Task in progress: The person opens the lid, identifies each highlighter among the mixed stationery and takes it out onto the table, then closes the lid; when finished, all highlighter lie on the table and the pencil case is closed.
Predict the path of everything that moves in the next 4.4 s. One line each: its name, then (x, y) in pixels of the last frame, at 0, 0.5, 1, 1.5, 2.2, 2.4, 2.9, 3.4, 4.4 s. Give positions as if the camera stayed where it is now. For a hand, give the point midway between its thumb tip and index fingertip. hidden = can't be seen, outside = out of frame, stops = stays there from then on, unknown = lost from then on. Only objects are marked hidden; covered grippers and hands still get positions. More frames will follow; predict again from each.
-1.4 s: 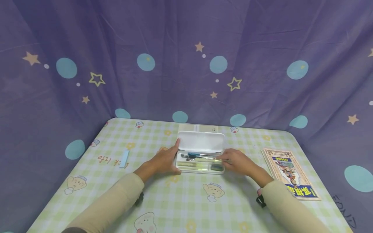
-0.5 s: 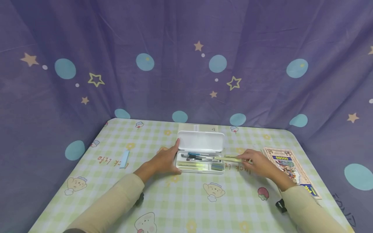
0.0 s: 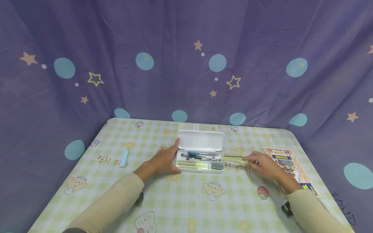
right hand: (241, 162) (243, 164) (244, 163) (245, 162) (245, 160) (244, 159) (234, 159) (225, 159) (207, 161)

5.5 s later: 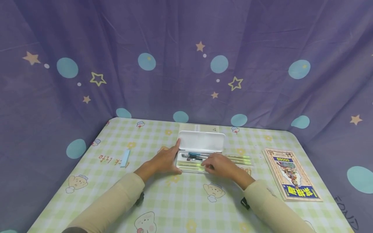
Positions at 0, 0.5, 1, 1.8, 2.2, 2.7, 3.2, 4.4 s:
yellow highlighter: (192, 167) (192, 167) (192, 167) (192, 167) (192, 166) (194, 164) (203, 163) (226, 161)
right hand: (199, 168) (198, 171) (198, 171) (198, 170) (201, 168) (205, 166) (210, 164) (230, 163)

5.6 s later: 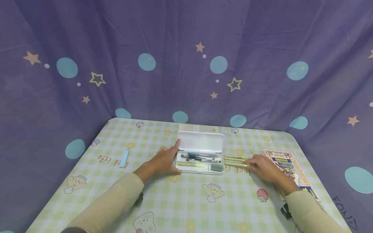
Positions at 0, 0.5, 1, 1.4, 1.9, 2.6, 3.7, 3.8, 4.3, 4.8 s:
right hand: (241, 166) (242, 167) (243, 168) (243, 167) (237, 164) (227, 163) (207, 163) (205, 163) (198, 166) (196, 166)

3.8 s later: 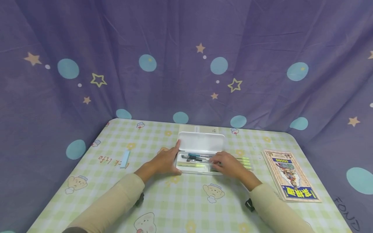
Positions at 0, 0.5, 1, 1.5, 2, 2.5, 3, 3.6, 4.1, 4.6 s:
yellow highlighter: (192, 165) (192, 165) (192, 165) (192, 165) (192, 165) (191, 166) (191, 166) (192, 166) (196, 164) (201, 162)
right hand: (206, 164) (199, 166) (197, 166) (196, 168) (197, 167) (197, 169) (197, 168) (198, 166) (200, 165) (204, 164)

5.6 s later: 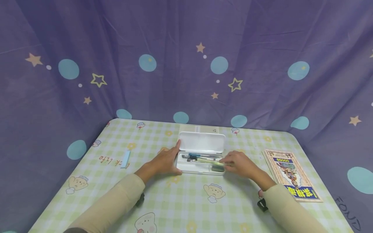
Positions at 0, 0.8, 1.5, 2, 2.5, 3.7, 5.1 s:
yellow highlighter: (212, 162) (228, 163) (239, 166) stops
right hand: (217, 164) (235, 167) (244, 169) (247, 171) (248, 171) (238, 160) (219, 136)

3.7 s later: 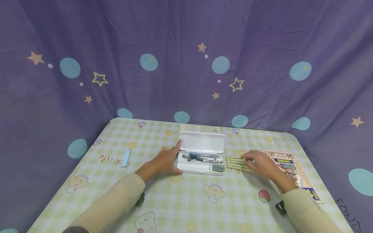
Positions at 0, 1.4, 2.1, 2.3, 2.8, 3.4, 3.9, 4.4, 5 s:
right hand: (238, 160) (220, 136) (220, 137) (220, 137) (221, 139) (221, 146) (220, 157) (218, 165) (216, 168)

